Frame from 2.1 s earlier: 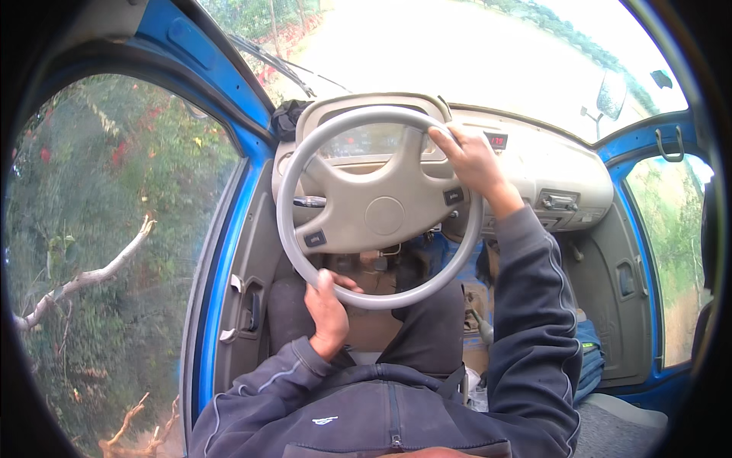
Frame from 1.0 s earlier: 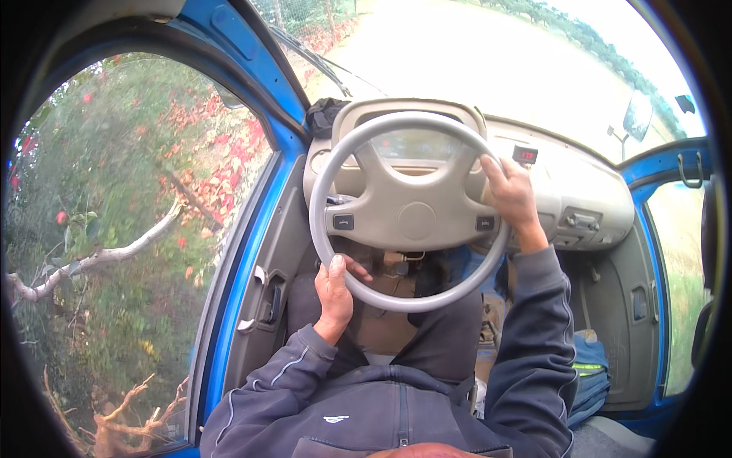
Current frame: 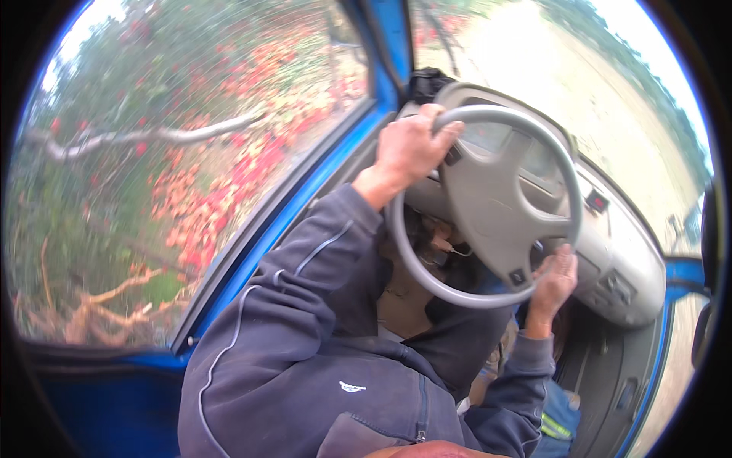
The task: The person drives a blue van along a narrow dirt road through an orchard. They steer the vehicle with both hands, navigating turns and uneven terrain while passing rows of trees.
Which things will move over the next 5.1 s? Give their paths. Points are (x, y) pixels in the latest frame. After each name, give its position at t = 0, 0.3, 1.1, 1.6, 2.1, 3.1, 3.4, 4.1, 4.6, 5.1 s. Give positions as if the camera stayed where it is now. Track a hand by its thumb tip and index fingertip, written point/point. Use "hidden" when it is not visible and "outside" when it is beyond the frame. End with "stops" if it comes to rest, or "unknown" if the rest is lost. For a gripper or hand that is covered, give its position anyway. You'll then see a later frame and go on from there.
gray steering wheel: (487, 210) (479, 209) (484, 211) (482, 209) (486, 207) (486, 207) (476, 202) (489, 203) (505, 187) (506, 192)
left hand: (456, 126)/(437, 117) (464, 118)/(449, 106) (431, 125)/(431, 139) (397, 162)/(404, 170) (453, 126)/(449, 129) (562, 172)/(558, 150) (561, 200)/(562, 176) (527, 126)/(507, 120) (449, 138)/(451, 148) (437, 206)/(442, 203)
right hand: (566, 243)/(551, 255) (515, 283)/(506, 285) (563, 242)/(552, 239) (569, 199)/(557, 202) (556, 262)/(538, 264) (527, 275)/(522, 275) (493, 280)/(490, 280) (564, 243)/(553, 244) (565, 239)/(560, 238) (569, 235)/(558, 233)

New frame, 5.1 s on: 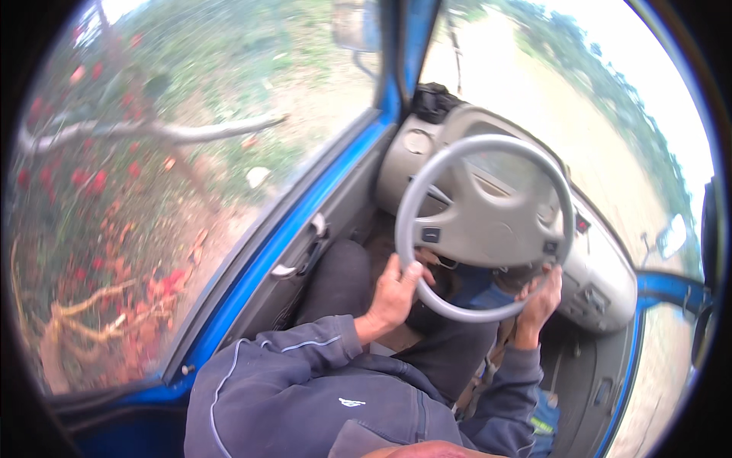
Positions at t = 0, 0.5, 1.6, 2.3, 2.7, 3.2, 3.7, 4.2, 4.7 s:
gray steering wheel: (493, 232) (486, 232) (476, 233) (486, 231) (478, 223) (482, 228) (483, 229) (483, 231) (487, 234)
left hand: (417, 261)/(418, 254) (428, 170)/(421, 154) (402, 212)/(398, 201) (417, 166)/(418, 159) (410, 152)/(410, 151) (416, 157)/(417, 157) (457, 144)/(443, 137) (461, 149)/(449, 143) (441, 160)/(430, 157)
right hand: (560, 269)/(544, 266) (559, 241)/(543, 246) (491, 314)/(479, 306) (556, 234)/(549, 231) (552, 230)/(549, 228) (551, 238)/(541, 241) (535, 276)/(528, 271) (538, 279)/(531, 274) (551, 265)/(545, 259)

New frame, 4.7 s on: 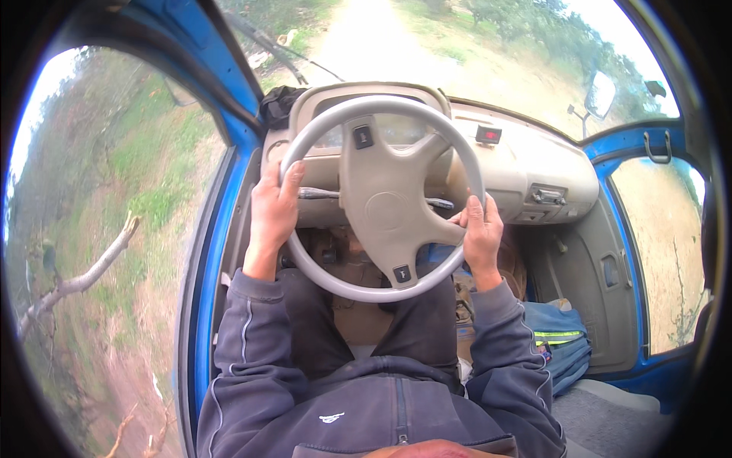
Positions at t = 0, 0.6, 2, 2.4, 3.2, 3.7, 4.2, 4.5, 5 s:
left hand: (297, 165)/(292, 163) (270, 199)/(278, 205) (331, 125)/(315, 122) (326, 124)/(309, 124) (328, 124)/(312, 122) (320, 137)/(305, 138) (309, 142)/(296, 144) (322, 139)/(306, 142) (302, 152)/(290, 151)
right hand: (472, 197)/(465, 192) (470, 182)/(457, 183) (474, 200)/(459, 200) (469, 202)/(454, 201) (469, 204)/(456, 201) (478, 187)/(464, 188) (469, 180)/(458, 182) (482, 182)/(470, 180) (472, 181)/(459, 181)

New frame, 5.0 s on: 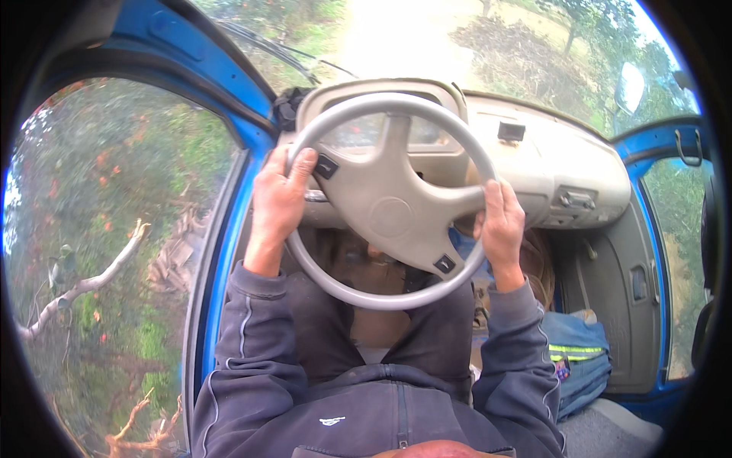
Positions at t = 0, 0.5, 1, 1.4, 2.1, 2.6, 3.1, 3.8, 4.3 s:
left hand: (310, 153)/(302, 151) (311, 142)/(305, 141) (316, 149)/(309, 147) (381, 109)/(360, 105) (437, 126)/(406, 113) (315, 157)/(309, 160) (297, 199)/(306, 212) (298, 167)/(299, 165) (319, 140)/(314, 146)
right hand: (491, 181)/(479, 180) (485, 185)/(475, 178) (491, 186)/(480, 181) (469, 251)/(458, 247) (439, 284)/(428, 281) (494, 180)/(482, 194) (473, 136)/(470, 148) (455, 119)/(458, 133) (458, 134)/(460, 142)

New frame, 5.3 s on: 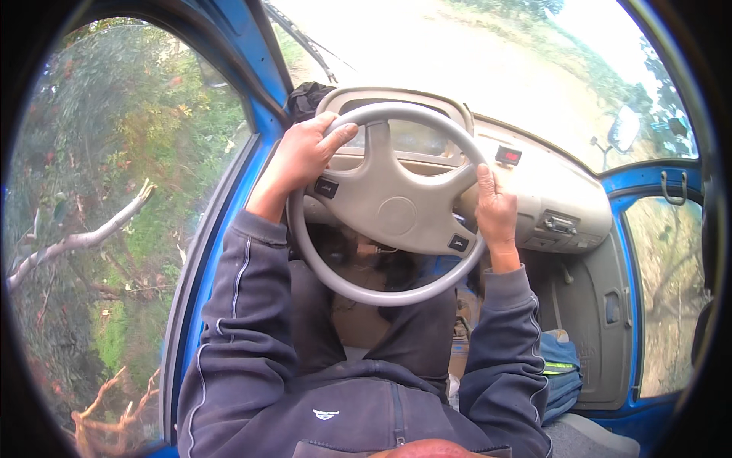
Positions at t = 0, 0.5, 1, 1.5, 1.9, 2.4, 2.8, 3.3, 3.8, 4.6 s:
gray steering wheel: (393, 210) (400, 206) (404, 203) (407, 206) (420, 207) (397, 213) (397, 216) (392, 212) (396, 217) (389, 215)
left hand: (354, 128)/(346, 129) (353, 132)/(343, 135) (348, 145)/(337, 147) (327, 167)/(321, 176) (335, 177)/(329, 181) (314, 174)/(314, 177) (328, 258)/(337, 265) (312, 248)/(304, 234) (312, 196)/(311, 189) (312, 182)/(312, 176)
right hand: (481, 167)/(475, 173) (485, 161)/(482, 165) (484, 136)/(479, 148) (471, 110)/(466, 130) (476, 108)/(471, 130) (457, 116)/(454, 123) (359, 92)/(372, 108) (306, 118)/(324, 121) (293, 125)/(309, 119) (480, 169)/(470, 141)

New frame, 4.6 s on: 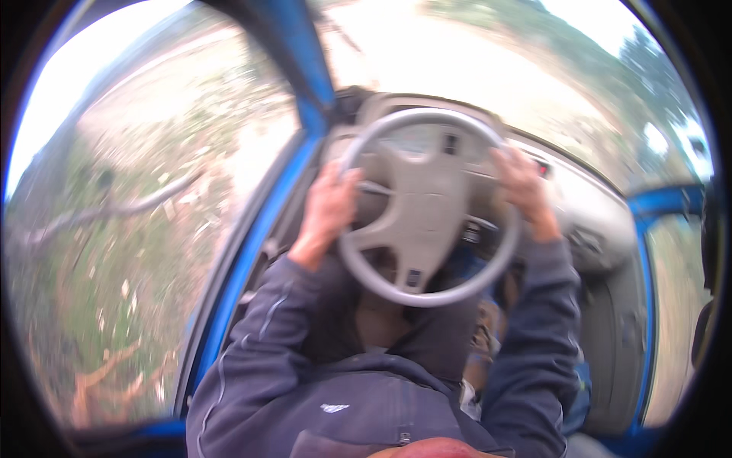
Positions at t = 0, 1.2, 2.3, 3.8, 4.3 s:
gray steering wheel: (428, 210) (452, 255) (448, 257) (453, 233) (450, 232)
left hand: (359, 170)/(358, 168) (382, 192)/(375, 179) (389, 182)/(383, 191) (394, 196)/(393, 193) (391, 191)/(392, 188)
right hand: (507, 171)/(497, 145) (546, 270)/(532, 273) (532, 289)/(535, 278) (534, 210)/(534, 210) (533, 216)/(534, 214)

